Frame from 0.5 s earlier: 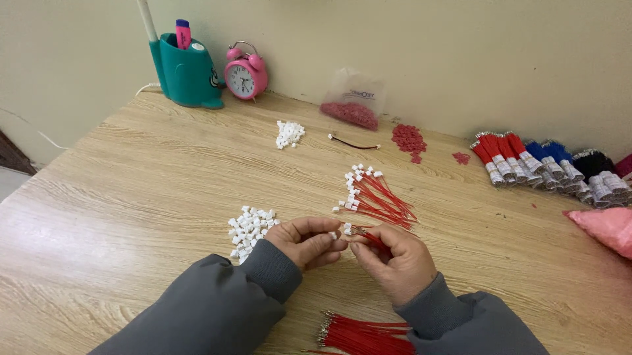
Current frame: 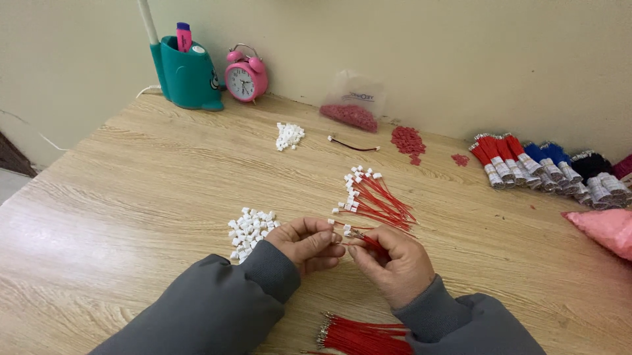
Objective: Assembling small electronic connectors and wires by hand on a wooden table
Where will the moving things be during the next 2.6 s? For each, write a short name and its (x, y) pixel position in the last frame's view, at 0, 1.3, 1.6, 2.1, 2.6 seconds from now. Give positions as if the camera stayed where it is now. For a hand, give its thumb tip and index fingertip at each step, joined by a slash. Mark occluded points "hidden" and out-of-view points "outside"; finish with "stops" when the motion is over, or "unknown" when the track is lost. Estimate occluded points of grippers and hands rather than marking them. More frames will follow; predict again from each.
bunch of red wires with metal terminals: (372, 243) (364, 247) (373, 229) (380, 219) (360, 240)
left hand: (328, 237)/(328, 231) (332, 242)/(333, 234) (303, 213)/(303, 194) (289, 259)/(281, 254) (310, 238)/(323, 230)
right hand: (352, 249)/(350, 243) (349, 249)/(346, 247) (370, 234)/(365, 228) (378, 229)/(375, 220) (353, 248)/(350, 246)

